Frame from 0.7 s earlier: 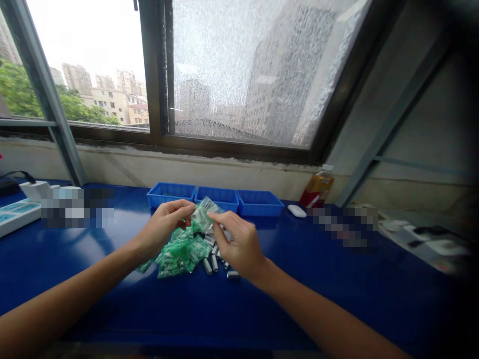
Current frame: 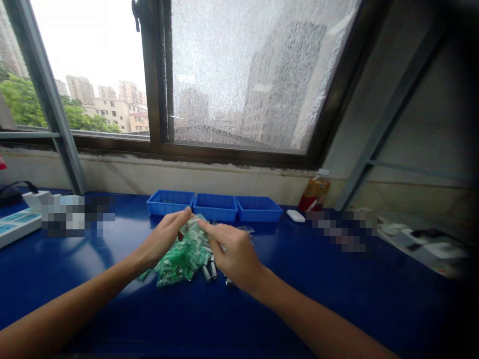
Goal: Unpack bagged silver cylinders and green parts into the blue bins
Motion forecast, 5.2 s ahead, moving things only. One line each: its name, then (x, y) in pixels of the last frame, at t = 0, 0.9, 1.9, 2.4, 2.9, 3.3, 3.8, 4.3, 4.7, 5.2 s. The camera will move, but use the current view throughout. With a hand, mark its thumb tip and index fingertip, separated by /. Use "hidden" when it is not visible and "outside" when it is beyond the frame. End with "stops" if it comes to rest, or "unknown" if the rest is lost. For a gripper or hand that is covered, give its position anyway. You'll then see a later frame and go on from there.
small green bag of parts: (195, 229) (207, 222) (172, 203) stops
small green bag of parts: (145, 274) (145, 274) (145, 274) (157, 238) (222, 208) (210, 219) (214, 222) (207, 229) (214, 226) (207, 218)
left hand: (192, 211)/(196, 229) (207, 230)/(210, 239) (155, 240)/(157, 235) (166, 229)/(164, 223) (210, 216)/(209, 217) (203, 212)/(207, 223) (207, 226)/(212, 226) (205, 217)/(203, 221) (206, 230)/(216, 230) (204, 217)/(198, 228)
right hand: (212, 236)/(195, 222) (215, 226)/(209, 230) (217, 235)/(207, 238) (213, 239)/(206, 238) (226, 211)/(221, 217) (221, 223)/(216, 223) (220, 213)/(211, 227) (226, 235)/(206, 221) (221, 214)/(218, 228) (219, 233)/(204, 226)

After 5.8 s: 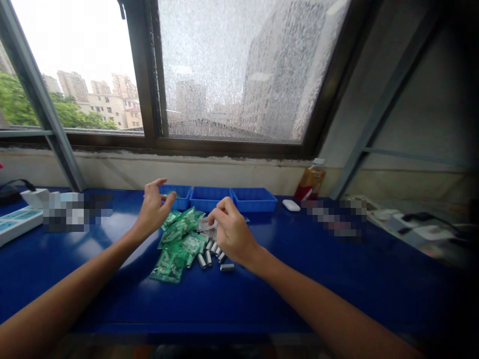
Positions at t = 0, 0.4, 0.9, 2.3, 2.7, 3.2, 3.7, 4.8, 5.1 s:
small green bag of parts: (181, 200) (170, 195) (170, 195) (170, 195) (170, 195) (170, 195) (170, 195) hidden hidden
small green bag of parts: (172, 218) (176, 219) (184, 221) (197, 212) (210, 209) (205, 211) (202, 218) (186, 193) (169, 195)
left hand: (175, 191)/(168, 180) (177, 209)/(185, 209) (189, 218)/(194, 220) (190, 207)/(192, 207) (200, 219)/(203, 219) (199, 218)/(198, 217) (193, 203)/(202, 226) (182, 194)/(182, 197) (167, 195)/(162, 184)
right hand: (222, 226)/(209, 227) (213, 225)/(205, 224) (206, 230)/(203, 229) (209, 207)/(202, 225) (214, 210)/(209, 209) (208, 209)/(205, 216) (208, 221)/(200, 217) (216, 216)/(204, 202) (225, 219)/(208, 204)

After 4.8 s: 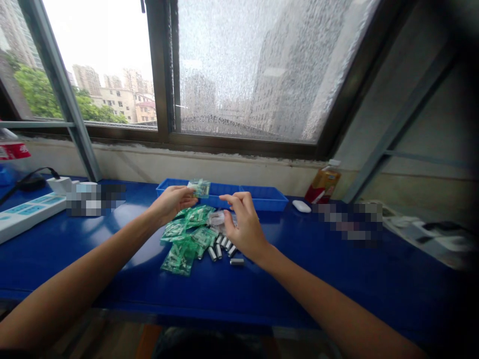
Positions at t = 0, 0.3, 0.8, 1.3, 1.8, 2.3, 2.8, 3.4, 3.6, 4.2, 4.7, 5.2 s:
small green bag of parts: (199, 188) (183, 189) (183, 189) (183, 189) (183, 189) (183, 189) (183, 189) (183, 189) (183, 189) (183, 189) (183, 189) hidden
small green bag of parts: (182, 212) (182, 212) (182, 212) (180, 213) (196, 197) (217, 205) (212, 201) (236, 197) (228, 199) (220, 211) (208, 203) (188, 191)
left hand: (195, 189)/(195, 192) (180, 189)/(175, 179) (191, 209)/(189, 202) (182, 206)/(179, 209) (191, 193)/(189, 194) (208, 196)/(207, 210) (205, 200)/(205, 201) (204, 214)/(218, 203) (210, 215)/(217, 209) (217, 219)/(218, 217) (206, 201)/(203, 207) (186, 194)/(185, 192)
right hand: (229, 212)/(218, 198) (238, 215)/(222, 200) (207, 233)/(208, 220) (205, 243)/(204, 230) (206, 230)/(207, 220) (224, 208)/(219, 203) (218, 208)/(213, 213) (242, 191)/(236, 192) (234, 201)/(226, 196) (224, 204)/(221, 224) (220, 217)/(208, 202) (208, 237)/(205, 216)

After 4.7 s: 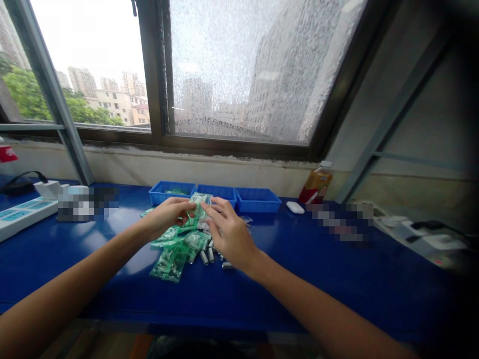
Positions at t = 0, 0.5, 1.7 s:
small green bag of parts: (200, 205) (182, 194) (174, 191)
left hand: (199, 203)/(196, 210) (179, 197)/(179, 195) (179, 210)/(181, 207)
right hand: (212, 220)/(199, 205) (200, 240)/(198, 219) (197, 243)/(197, 232)

